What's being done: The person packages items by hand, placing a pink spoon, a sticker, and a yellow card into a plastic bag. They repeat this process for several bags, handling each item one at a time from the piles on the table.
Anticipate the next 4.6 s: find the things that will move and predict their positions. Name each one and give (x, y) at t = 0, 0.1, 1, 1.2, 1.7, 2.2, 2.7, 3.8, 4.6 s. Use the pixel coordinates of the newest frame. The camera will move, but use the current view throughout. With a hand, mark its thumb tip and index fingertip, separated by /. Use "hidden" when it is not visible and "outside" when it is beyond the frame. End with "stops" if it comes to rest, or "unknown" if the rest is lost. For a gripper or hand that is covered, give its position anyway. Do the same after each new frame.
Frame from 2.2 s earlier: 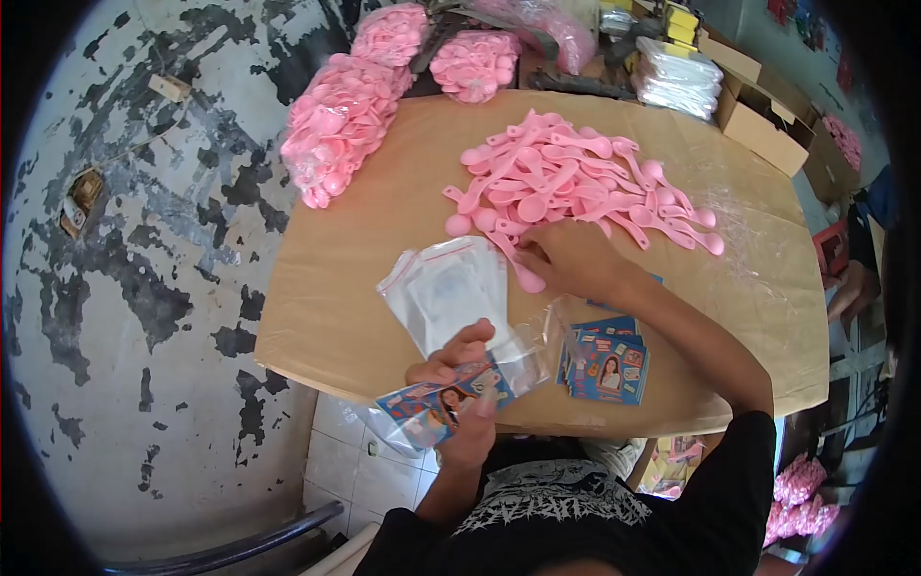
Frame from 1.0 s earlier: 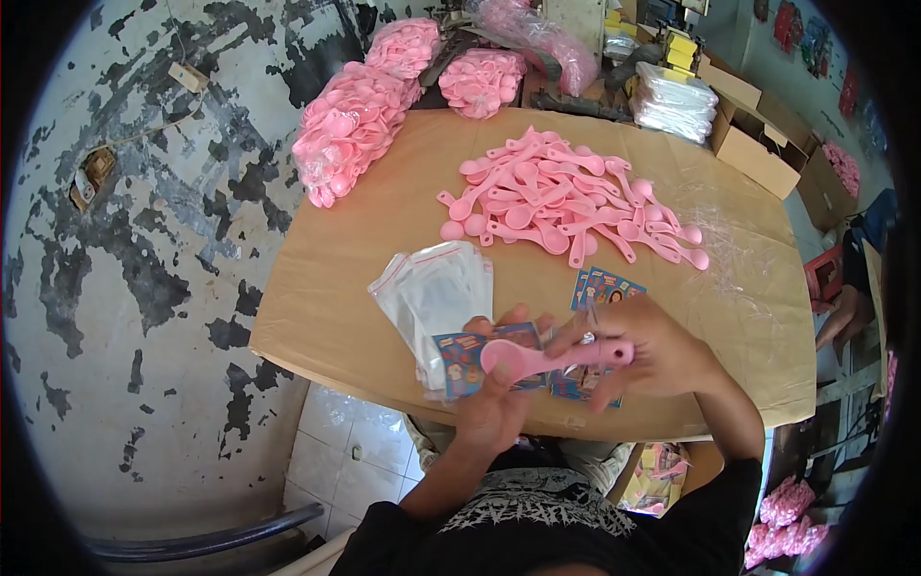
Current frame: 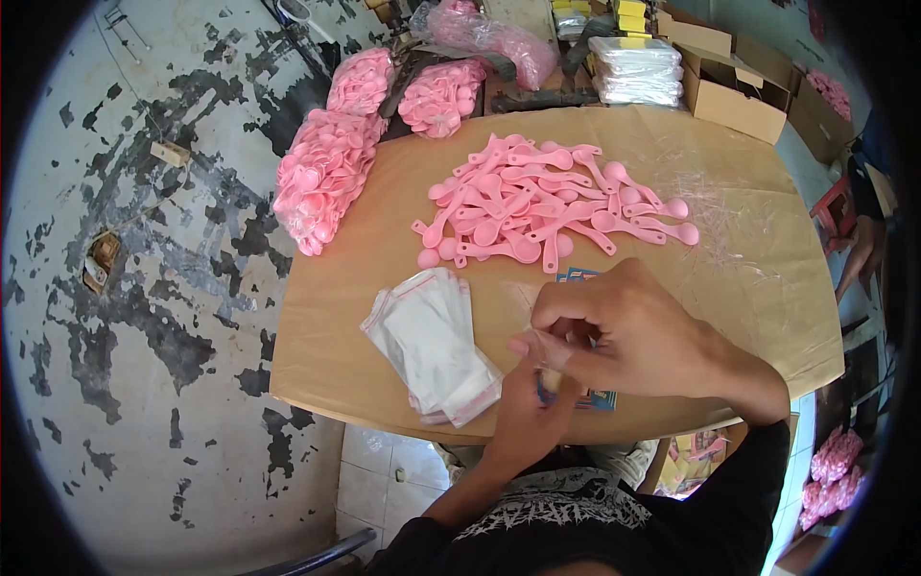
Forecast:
clear plastic bag: (544, 353) (552, 340) (567, 371) (571, 374) (555, 371) (586, 395) (552, 383) (568, 354) (550, 392)
blue picture card with yellow back: (553, 383) (554, 366) (570, 401) (568, 404) (551, 415) (580, 424) (555, 403) (567, 372) (550, 397)
pink plastic spoon: (543, 332) (547, 327) (573, 361) (570, 368) (561, 387) (559, 381) (558, 375) (582, 327) hidden
left hand: (589, 381)/(571, 335) (576, 376)/(575, 342) (541, 349)/(537, 306) (546, 352)/(548, 312) (534, 361)/(544, 316) (571, 380)/(569, 330) (512, 357)/(507, 301) (543, 334)/(558, 310) (520, 361)/(543, 351)
right hand: (536, 359)/(551, 332) (539, 322)/(545, 269) (570, 327)/(566, 308) (578, 330)/(582, 311) (589, 347)/(587, 315) (588, 352)/(596, 335) (757, 236)/(755, 236) (588, 333)/(571, 316) (602, 363)/(586, 376)

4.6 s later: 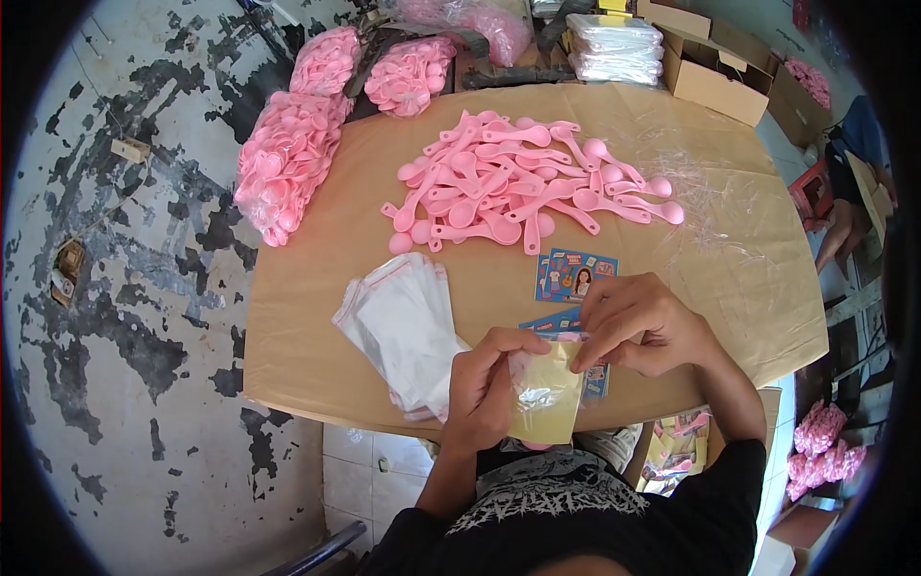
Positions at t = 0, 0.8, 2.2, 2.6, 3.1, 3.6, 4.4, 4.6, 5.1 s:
clear plastic bag: (547, 386) (572, 384) hidden hidden hidden hidden hidden hidden hidden
blue picture card with yellow back: (547, 392) (572, 388) hidden hidden hidden hidden hidden hidden hidden
clear plastic bag: hidden hidden (404, 335) (397, 336) (390, 322) (405, 340) (401, 340) (428, 296) (547, 327)
blue picture card with yellow back: (594, 377) (594, 377) (594, 377) (594, 377) (594, 377) (566, 362) (540, 317) (545, 334) (530, 337)
left hand: (511, 354)/(537, 343) (554, 376)/(538, 360) (415, 383)/(406, 359) (404, 385)/(395, 366) (416, 412)/(423, 360) (437, 334)/(434, 304) (483, 320)/(471, 299) (520, 327)/(512, 306) (522, 324)/(507, 268)
right hand: (600, 352)/(585, 368) (583, 362)/(574, 330) (439, 357)/(456, 339) (437, 343)/(436, 326) (485, 310)/(470, 304) (583, 347)/(585, 325) (567, 331)/(565, 319) (575, 337)/(565, 325) (561, 335)/(556, 324)

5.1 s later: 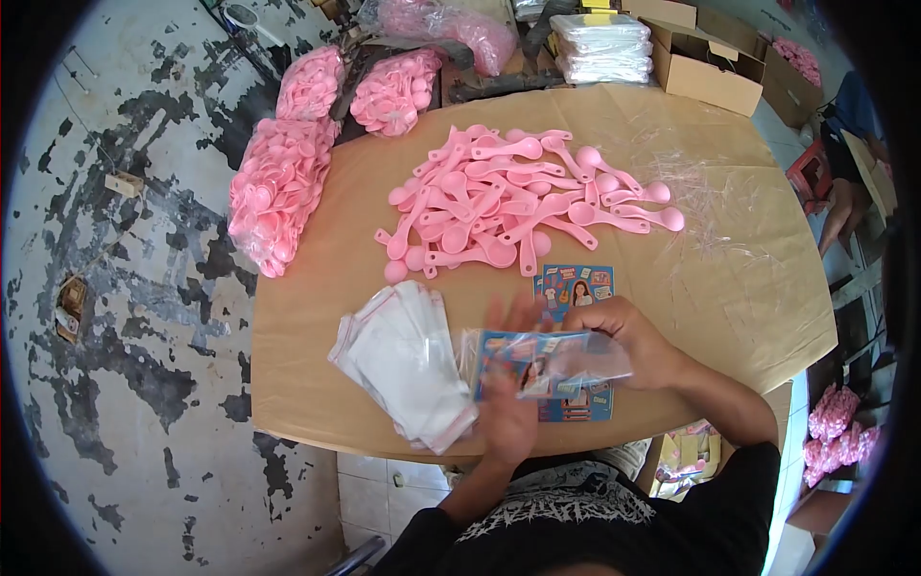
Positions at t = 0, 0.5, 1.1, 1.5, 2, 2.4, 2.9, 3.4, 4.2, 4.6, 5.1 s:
clear plastic bag: (544, 360) (505, 378) (455, 379) (476, 388) (506, 357) (614, 294) (555, 345) (562, 370) (516, 395) (527, 386) (553, 365)
blue picture card with yellow back: (530, 364) (465, 400) (439, 391) (456, 392) (474, 372) (581, 301) (562, 388) (570, 400) (530, 408) (542, 406) (558, 384)
pink plastic spoon: hidden hidden (618, 268) (537, 351) (528, 340) (619, 318) (536, 368) (549, 372) (497, 388) (515, 379) (535, 341)
pink plastic spoon: hidden hidden hidden (604, 322) (620, 374) stops
pink plastic spoon: hidden hidden (594, 257) (555, 248) stops
left hand: (516, 362)/(501, 299) (545, 396)/(511, 357) (485, 389)/(444, 334) (510, 375)/(472, 340) (522, 347)/(496, 311) (549, 382)/(496, 303) (576, 390)/(586, 358) (526, 341)/(530, 309) (472, 373)/(473, 329) (484, 351)/(507, 322) (514, 339)/(525, 312)
right hand: (559, 366)/(553, 354) (570, 291)/(571, 280) (649, 257)/(641, 256) (605, 326)/(585, 320) (563, 359)/(558, 308) (658, 260)/(672, 264) (545, 274)/(529, 257) (560, 323)/(553, 303) (720, 176)/(709, 173) (676, 230)/(654, 202) (557, 348)/(539, 328)

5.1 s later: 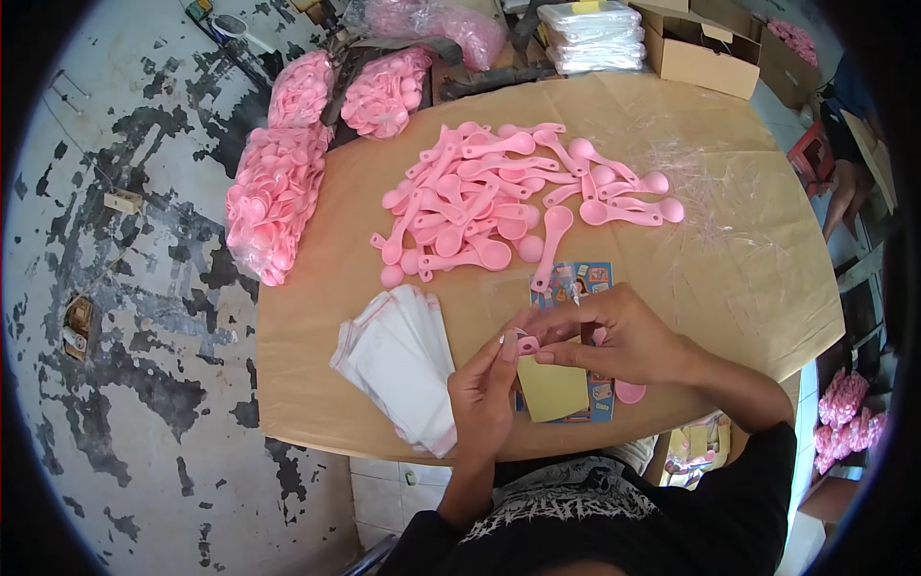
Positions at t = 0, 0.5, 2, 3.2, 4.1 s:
clear plastic bag: (547, 369) (557, 368) (664, 433) hidden hidden
clear plastic bag: hidden hidden hidden (476, 424) (481, 339)
blue picture card with yellow back: (578, 282) (578, 282) (578, 282) (578, 282) (597, 280)
left hand: (506, 344)/(518, 315) (513, 356)/(522, 329) (411, 446)/(393, 435) (457, 440)/(481, 402) (487, 342)/(494, 317)
right hand: (550, 352)/(531, 332) (560, 328)/(541, 322) (677, 414)/(671, 373) (503, 413)/(493, 407) (606, 285)/(604, 257)

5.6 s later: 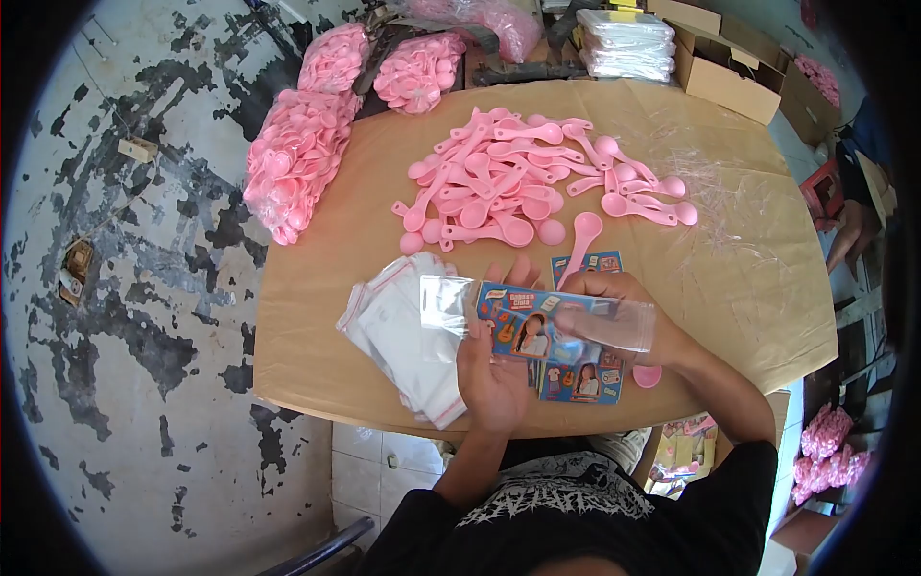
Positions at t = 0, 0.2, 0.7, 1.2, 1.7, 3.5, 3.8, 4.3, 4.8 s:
pink plastic spoon: (580, 245) (580, 245) (571, 239) (607, 294) (656, 311) (559, 354) (565, 333) (558, 309) (573, 308)
clear plastic bag: (535, 318) (556, 350) (502, 330) (472, 338) (659, 296) (550, 349) (554, 329) (558, 343) (573, 349)
blue picture card with yellow back: (530, 324) (514, 356) (457, 355) (440, 347) (634, 315) (551, 391) (562, 369) (566, 364) (575, 359)
left hand: (469, 317)/(486, 266) (563, 360)/(545, 301) (516, 347)/(472, 298) (482, 340)/(446, 294) (557, 361)/(515, 270) (522, 298)/(547, 286) (515, 285)/(535, 255) (521, 298)/(541, 273) (534, 316)/(557, 300)
right hand: (554, 329)/(550, 317) (549, 343)/(557, 335) (575, 246)/(589, 243) (626, 289)/(619, 289) (709, 262)/(709, 262) (743, 163)/(737, 146) (650, 271)/(630, 251) (583, 308)/(565, 293) (611, 308)/(596, 309)

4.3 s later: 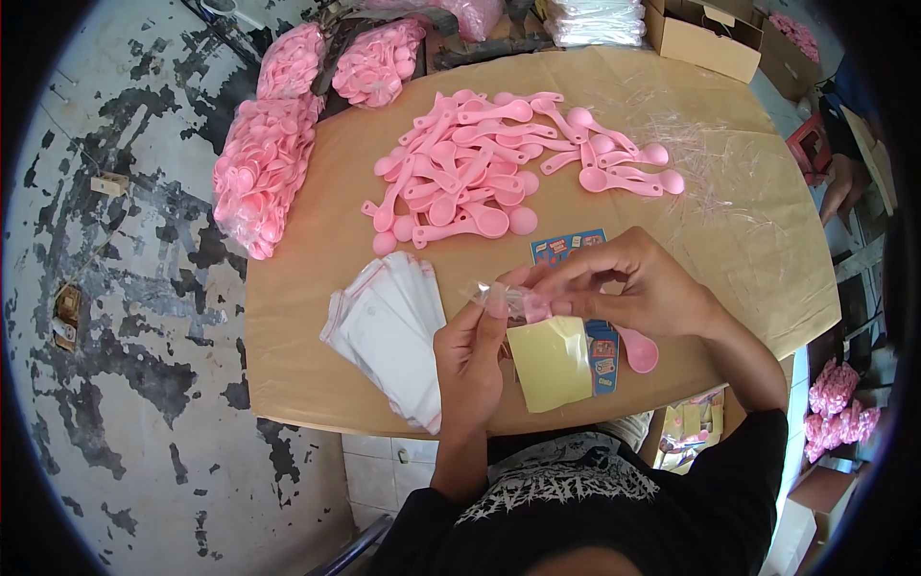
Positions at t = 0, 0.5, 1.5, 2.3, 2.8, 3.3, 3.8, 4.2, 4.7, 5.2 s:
pink plastic spoon: (535, 307) (553, 304) (601, 305) hidden hidden hidden hidden hidden hidden hidden
clear plastic bag: (540, 343) (556, 349) (623, 347) hidden hidden hidden hidden hidden hidden hidden
blue picture card with yellow back: (551, 363) (560, 357) (625, 365) hidden hidden hidden hidden hidden hidden hidden
clear plastic bag: hidden hidden hidden (404, 366) (428, 353) (459, 338) (448, 297) (454, 301) (491, 301) (528, 352)
blue picture card with yellow back: (568, 248) (568, 248) (568, 248) (568, 248) (568, 248) (575, 256) (545, 278) (544, 266) (530, 307) (502, 357)
left hand: (494, 299)/(515, 267) (511, 316)/(535, 296) (548, 385)/(531, 336) (411, 404)/(397, 379) (426, 411)/(419, 366) (453, 333)/(459, 296) (448, 303)/(453, 265) (448, 304)/(444, 263) (527, 300)/(520, 265) (520, 345)/(516, 277)
right hand: (563, 303)/(543, 288) (595, 300)/(577, 304) (633, 332)/(620, 295) (426, 355)/(446, 345) (459, 353)/(455, 347) (594, 271)/(591, 242) (564, 289)/(554, 283) (561, 275)/(551, 272) (559, 311)/(543, 311) (541, 352)/(540, 343)

